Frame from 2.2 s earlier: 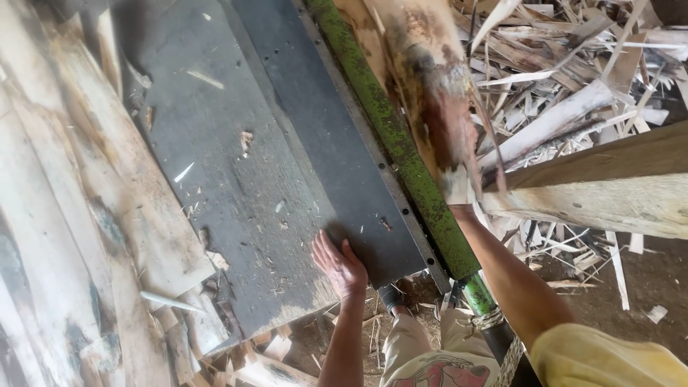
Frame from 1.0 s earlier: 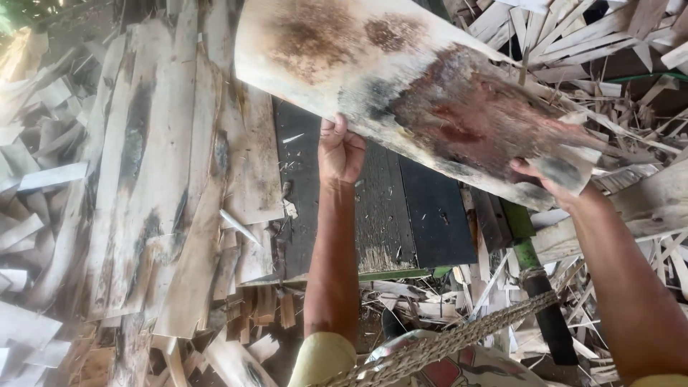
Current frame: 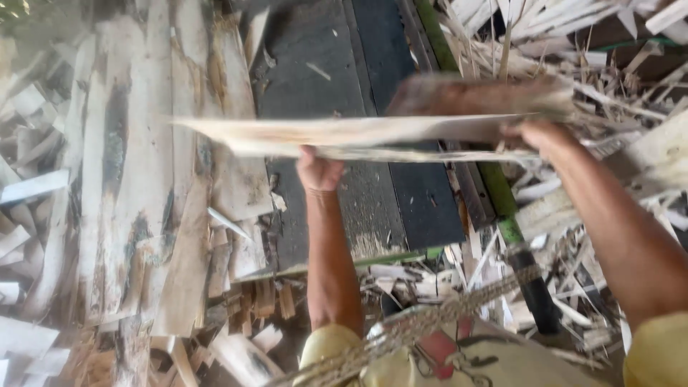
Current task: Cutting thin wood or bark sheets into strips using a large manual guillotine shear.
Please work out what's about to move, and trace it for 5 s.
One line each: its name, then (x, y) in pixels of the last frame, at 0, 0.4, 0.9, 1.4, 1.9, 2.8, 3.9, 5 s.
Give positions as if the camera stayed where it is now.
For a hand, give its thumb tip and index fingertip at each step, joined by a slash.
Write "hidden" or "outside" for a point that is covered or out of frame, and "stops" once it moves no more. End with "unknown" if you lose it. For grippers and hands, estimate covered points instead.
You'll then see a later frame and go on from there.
green shear blade arm with black handle: (482, 172) (482, 172) (482, 172) (475, 142) (477, 142) (471, 150) (461, 147) (416, 132)
wide veneer sheet with brown stains: (301, 134) (256, 140) (301, 184) (271, 187) (397, 165) (404, 150) (388, 162) hidden
dark reddish bark piece: (484, 99) (627, 59) (556, 114) stops
left hand: (301, 148)/(311, 132) (263, 169)/(270, 163) (277, 232)/(289, 226) (256, 232)/(255, 234) (356, 202)/(353, 199) (366, 169)/(367, 155) (365, 185)/(359, 183) (263, 213)/(245, 212)
right hand: (505, 123)/(513, 116) (567, 65)/(574, 76) (555, 246)/(547, 231) (517, 285)/(529, 249) (510, 278)/(530, 237) (509, 279)/(521, 241) (508, 281)/(514, 259) (488, 256)/(496, 246)

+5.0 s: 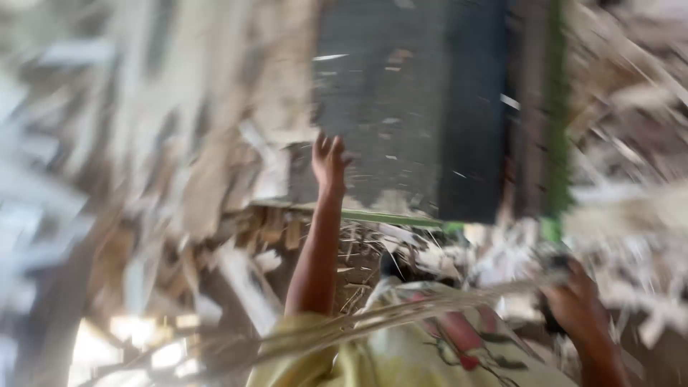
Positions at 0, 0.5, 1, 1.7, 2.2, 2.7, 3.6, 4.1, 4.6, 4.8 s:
green shear blade arm with black handle: (550, 118) (600, 105) (568, 147) stops
gray-stained narrow wood strip: hidden hidden hidden (600, 129) (631, 138) (667, 150) stops
long veneer strip with a knot: hidden hidden hidden hidden hidden hidden hidden (565, 120) (603, 79) (634, 60)
left hand: (340, 136)/(320, 128) (436, 177)/(427, 161) (453, 179)/(438, 160) (453, 178)/(439, 160) (457, 177)/(439, 160) (453, 180)/(437, 161) stops
right hand: (536, 277)/(547, 272) (524, 294)/(504, 272) (527, 198)/(533, 194) (569, 176)/(574, 178) (543, 166)/(562, 160) (533, 196)/(552, 196) (530, 182)/(537, 177) (541, 183)/(563, 184) (596, 172)/(614, 155) (635, 138)/(657, 128)

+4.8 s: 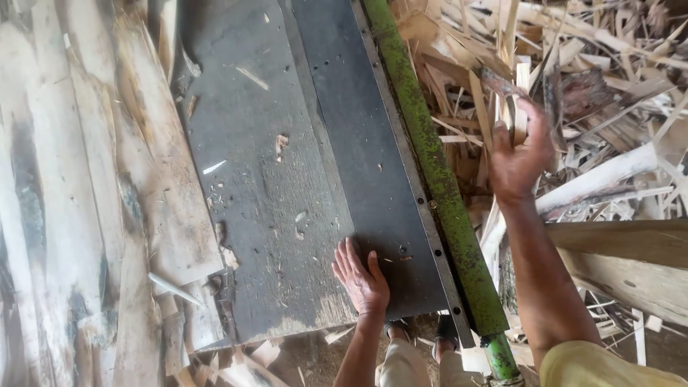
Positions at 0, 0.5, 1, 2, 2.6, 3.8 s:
long veneer strip with a knot: (457, 43) (449, 42) (439, 89) (326, 219) (338, 178) (228, 255)
pale veneer strip with jagged ends: hidden hidden hidden (482, 182) (504, 188) hidden
thin reddish bark sliver: hidden hidden (462, 315) (472, 167) hidden hidden
left hand: (371, 253)/(346, 239) (374, 253)/(343, 241) (413, 154)/(442, 106) (355, 238)/(339, 208) (264, 264)/(270, 250) (252, 307)/(260, 303)
right hand: (511, 122)/(525, 108) (525, 127)/(550, 116) (465, 322)/(468, 324) (479, 190)/(490, 189) (476, 133)/(521, 95) unknown

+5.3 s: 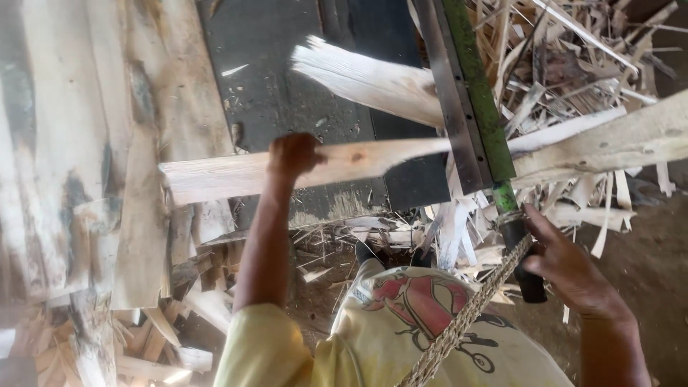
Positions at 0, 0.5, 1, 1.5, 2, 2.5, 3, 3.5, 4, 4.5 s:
green shear blade arm with black handle: (473, 91) (483, 86) (463, 116) (491, 83) (486, 109) (489, 118) (480, 110) (508, 96) (475, 117) (485, 117)
long veneer strip with a knot: (317, 164) (325, 136) (325, 139) (347, 166) (375, 164) (375, 164) (365, 156) (368, 142) (362, 150) (383, 146)
pale veneer strip with jagged ends: (371, 84) (371, 84) (371, 84) (371, 84) (371, 84) (303, 58) (267, 77) stops
left hand: (323, 161)/(314, 158) (332, 136)/(328, 123) (334, 132)/(330, 122) (358, 144)/(352, 133) (334, 112)/(338, 75) (320, 85)/(309, 64) (350, 146)/(339, 145) (358, 136)/(347, 134) (359, 155)/(351, 143) (376, 170)/(368, 161)
right hand: (523, 242)/(526, 205) (508, 249)/(518, 228) (487, 254)/(500, 232) (503, 238)/(515, 222) (505, 261)/(519, 251) (502, 266)/(521, 259) (498, 257)/(515, 244) (534, 250)/(540, 227) (492, 253)/(500, 240) (499, 248)/(503, 234)

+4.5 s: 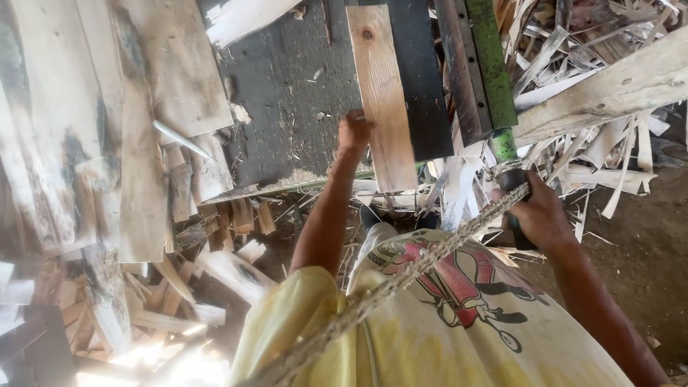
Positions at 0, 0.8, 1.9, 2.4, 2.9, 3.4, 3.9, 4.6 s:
green shear blade arm with black handle: (486, 54) (468, 25) stops
long veneer strip with a knot: (382, 99) (398, 112) (354, 134) (333, 168) (329, 132) (260, 160) outside hidden
left hand: (374, 124)/(366, 116) (408, 157)/(398, 152) (368, 141)/(364, 137) (311, 179)/(319, 165) (332, 170)/(335, 173) (263, 165)/(270, 171) (207, 133)/(214, 115) (195, 137)/(202, 131)
right hand: (496, 198)/(502, 186) (424, 188)/(427, 188) (431, 206)/(431, 187) (412, 220)/(413, 210) (374, 206)/(379, 180) (322, 208)/(324, 185) (315, 4)/outside (342, 168)/(337, 165)

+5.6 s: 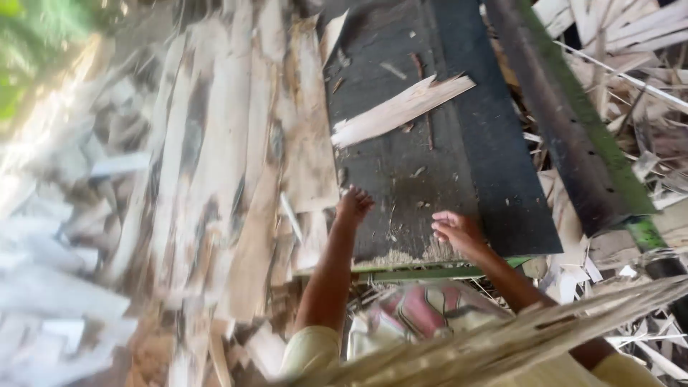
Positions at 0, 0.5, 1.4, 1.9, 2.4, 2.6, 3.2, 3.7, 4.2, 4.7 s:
green shear blade arm with black handle: (575, 118) (575, 118) (575, 118) (575, 118) (575, 118) (575, 118) (571, 139) (569, 138) (540, 148) (530, 135)
pale veneer strip with jagged ends: (400, 110) (399, 115) (490, 176) (493, 159) (499, 169) (502, 171) (509, 157) (504, 145) (474, 139) (441, 154)
left hand: (352, 185)/(359, 191) (374, 143)/(382, 151) (438, 186)/(439, 181) (481, 221)/(465, 206) (476, 211)/(475, 213) (478, 221)/(469, 207) (486, 198)/(470, 172) (495, 180)/(477, 159) (461, 188)/(459, 166) (400, 171)/(417, 169)
right hand: (435, 226)/(432, 219) (463, 295)/(458, 292) (512, 271)/(514, 273) (509, 264)/(509, 258) (526, 264)/(533, 255) (530, 267)/(536, 260) (611, 292)/(623, 244) (618, 298)/(634, 240) (583, 302)/(595, 255) (570, 290)/(591, 244)

